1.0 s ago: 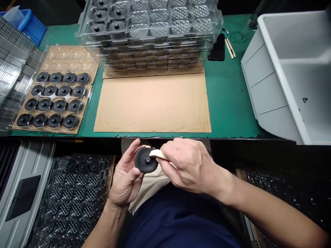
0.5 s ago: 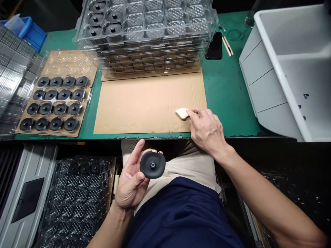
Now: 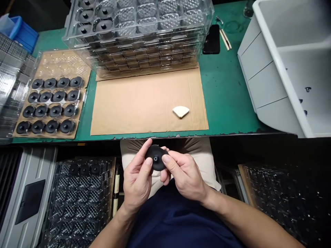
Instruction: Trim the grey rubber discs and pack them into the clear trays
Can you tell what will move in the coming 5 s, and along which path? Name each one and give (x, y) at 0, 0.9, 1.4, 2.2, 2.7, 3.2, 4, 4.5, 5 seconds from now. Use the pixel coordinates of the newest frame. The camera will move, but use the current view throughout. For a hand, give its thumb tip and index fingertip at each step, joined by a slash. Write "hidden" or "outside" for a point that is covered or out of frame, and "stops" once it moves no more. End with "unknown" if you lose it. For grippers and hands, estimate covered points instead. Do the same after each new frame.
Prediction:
grey rubber disc: (156, 158) (162, 158) (161, 159) (160, 166) (169, 175) (170, 193) (161, 173) (157, 168) (158, 168)
left hand: (151, 158)/(148, 140) (164, 169)/(156, 144) (162, 169)/(154, 144) (167, 168)/(163, 151) (157, 155)/(158, 152) unknown
right hand: (164, 156)/(163, 174) (163, 151)/(169, 167) (172, 151)/(167, 172) (171, 163)/(168, 185) (176, 165)/(183, 195) (181, 178)/(195, 205) (186, 157)/(179, 150) (175, 196)/(161, 179) (176, 168)/(174, 178)

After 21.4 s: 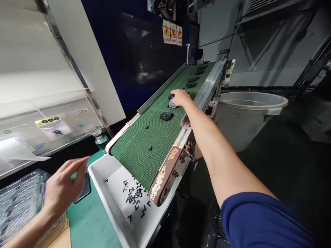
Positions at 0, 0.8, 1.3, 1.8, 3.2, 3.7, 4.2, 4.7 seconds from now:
grey rubber disc: (166, 116) (164, 116) (89, 223) outside hidden hidden hidden hidden
grey rubber disc: (173, 103) (175, 104) (176, 104) (116, 128) outside stops
grey rubber disc: (172, 96) (172, 94) (172, 92) (113, 109) outside stops
left hand: (86, 162)/(93, 159) (168, 117)/(164, 107) unknown
right hand: (174, 100)/(171, 94) (174, 94)/(173, 90) (173, 96)/(175, 95) (112, 125)/(106, 113) unknown

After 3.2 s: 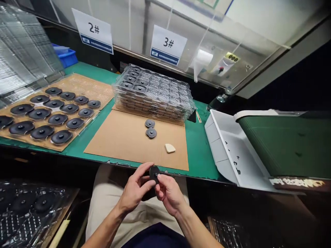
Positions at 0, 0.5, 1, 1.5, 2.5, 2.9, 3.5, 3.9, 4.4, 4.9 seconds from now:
cream wedge-shaped pad: (170, 148) (169, 148) (149, 187) (152, 187) (151, 187) (148, 186) (151, 189) (149, 190) (145, 180) (136, 195)
grey rubber disc: (155, 174) (139, 182) (140, 180) (139, 186) (143, 197) (142, 196) (141, 192) (137, 188) (138, 189) (138, 205)
left hand: (153, 179)/(155, 164) (134, 179)/(141, 168) (141, 182)/(139, 166) (138, 183)/(140, 169) (142, 183)/(149, 180) (140, 180)/(148, 183) (139, 177)/(147, 182) (133, 175)/(142, 174) (133, 176)/(142, 178) (137, 181)/(143, 193)
right hand: (157, 172)/(155, 185) (171, 148)/(170, 146) (160, 187)/(153, 190) (161, 190)/(157, 195) (163, 189)/(156, 188) (161, 190)/(154, 191) (157, 190)/(153, 193) (155, 188)/(152, 192) (149, 187)/(145, 186) (142, 196)/(138, 192)

